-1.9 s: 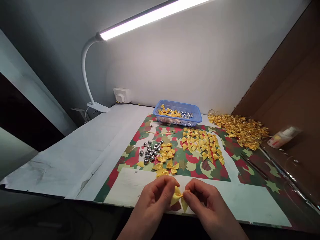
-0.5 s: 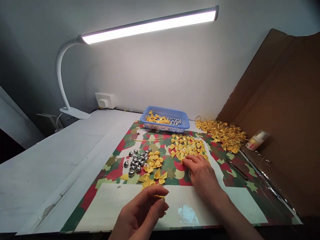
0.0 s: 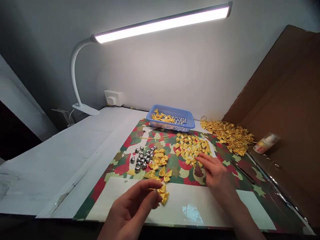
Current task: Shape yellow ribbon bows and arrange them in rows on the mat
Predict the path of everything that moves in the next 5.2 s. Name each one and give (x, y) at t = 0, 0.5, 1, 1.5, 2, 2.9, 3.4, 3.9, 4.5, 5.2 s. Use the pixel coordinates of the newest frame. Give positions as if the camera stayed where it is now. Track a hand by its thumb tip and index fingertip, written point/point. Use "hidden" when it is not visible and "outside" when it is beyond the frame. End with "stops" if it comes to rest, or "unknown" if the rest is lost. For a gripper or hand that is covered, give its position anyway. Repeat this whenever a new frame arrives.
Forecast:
yellow ribbon bow: (166, 175) (164, 176) (167, 193) (171, 201) (171, 204) (168, 200) (168, 201) (170, 205) (169, 210) (173, 210)
left hand: (159, 189)/(161, 185) (145, 184)/(146, 183) (166, 189)/(167, 183) (170, 190)/(170, 185) (172, 197)/(170, 191) (177, 202)/(174, 189) (173, 201)/(169, 187) (166, 197)/(170, 197) (172, 201)/(167, 213) (176, 202)/(166, 214)
right hand: (207, 167)/(194, 157) (175, 177)/(165, 178) (171, 189)/(170, 200) (176, 187)/(176, 203) (178, 192)/(174, 197) (171, 191)/(173, 203) (176, 189)/(174, 199) (174, 195)/(176, 211) (174, 201)/(175, 215) (169, 210)/(169, 211)

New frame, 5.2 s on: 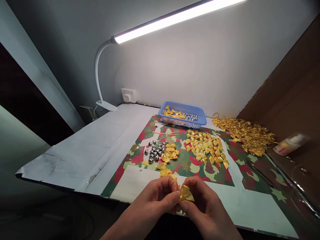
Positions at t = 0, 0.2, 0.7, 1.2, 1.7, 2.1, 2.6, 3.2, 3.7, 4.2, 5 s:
yellow ribbon bow: (185, 195) (184, 195) (184, 198) (182, 195) (179, 192) (180, 190) (174, 184) (184, 191) (190, 180) (180, 176) (192, 150)
left hand: (186, 190)/(177, 200) (185, 189)/(181, 197) (185, 192)/(181, 200) (186, 195)/(180, 185) (181, 197)/(183, 184) (186, 195)/(185, 187) (187, 192)/(181, 178) (188, 186)/(187, 191) (190, 184)/(190, 190) (191, 180)/(178, 160) (179, 183)/(179, 173)
right hand: (180, 196)/(179, 197) (180, 198)/(180, 199) (185, 200)/(182, 193) (186, 189)/(187, 199) (186, 195)/(186, 203) (180, 182)/(182, 193) (180, 180)/(183, 193) (187, 186)/(189, 202) (194, 173)/(197, 185) (186, 171)/(191, 185) (199, 151)/(192, 148)

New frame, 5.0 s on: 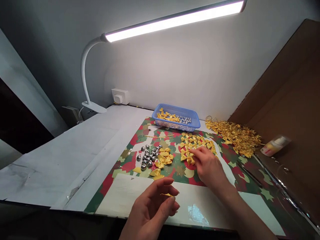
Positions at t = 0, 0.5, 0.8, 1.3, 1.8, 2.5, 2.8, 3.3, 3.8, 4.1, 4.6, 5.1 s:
yellow ribbon bow: hidden hidden (162, 185) (167, 179) (183, 210) (187, 213) (190, 213) (187, 212) (186, 216) (188, 220) (189, 213) (191, 212)
left hand: (176, 193)/(175, 182) (176, 199)/(175, 187) (153, 181)/(153, 174) (155, 185)/(155, 180) (179, 198)/(176, 190) (186, 210)/(182, 198) (188, 210)/(186, 209) (181, 209)/(180, 221) (186, 214)/(180, 229) (188, 215)/(181, 227) (182, 208)/(180, 210) (183, 200)/(183, 200)
right hand: (195, 156)/(187, 153) (189, 169)/(181, 166) (187, 177)/(179, 178) (176, 178)/(173, 185) (187, 191)/(180, 197) (185, 212)/(184, 205) (189, 208)/(184, 196) (184, 208)/(178, 204) (184, 225)/(178, 214) (185, 227)/(179, 214) (185, 219)/(181, 204) (185, 208)/(183, 197)

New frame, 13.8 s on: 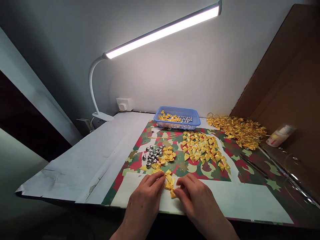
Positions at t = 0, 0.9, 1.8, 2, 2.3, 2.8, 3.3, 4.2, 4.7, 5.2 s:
yellow ribbon bow: (171, 188) (182, 190) (187, 207) (188, 207) (189, 209) (187, 212) (186, 214) (185, 214) (183, 207) (183, 208)
left hand: (163, 183)/(170, 179) (181, 191)/(182, 194) (188, 193)/(190, 201) (191, 202)/(189, 196) (190, 204)/(187, 191) (184, 203)/(185, 213) (182, 209)/(183, 216) (194, 217)/(191, 206) (186, 208)/(187, 201) (191, 208)/(182, 195)
right hand: (180, 188)/(177, 192) (188, 194)/(182, 189) (191, 196)/(189, 201) (192, 197)/(192, 206) (191, 196)/(194, 209) (189, 201)/(191, 211) (191, 205)/(196, 215) (186, 200)/(193, 212) (184, 204)/(187, 212) (184, 195)/(187, 208)

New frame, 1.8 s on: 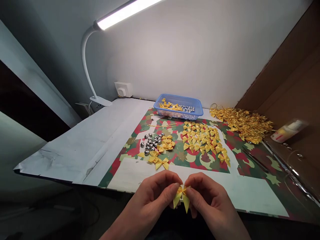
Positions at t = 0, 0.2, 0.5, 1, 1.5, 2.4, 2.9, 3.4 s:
left hand: (184, 183)/(185, 191) (186, 192)/(184, 186) (185, 195)/(182, 181) (179, 192)/(179, 202) (176, 197)/(176, 205) (188, 207)/(185, 196) (181, 196)/(182, 191) (186, 198)/(176, 184)
right hand: (186, 186)/(184, 191) (187, 188)/(187, 196) (187, 187)/(189, 199) (183, 191)/(186, 200) (185, 194)/(190, 205) (181, 190)/(187, 201) (178, 193)/(181, 200) (179, 184)/(181, 197)

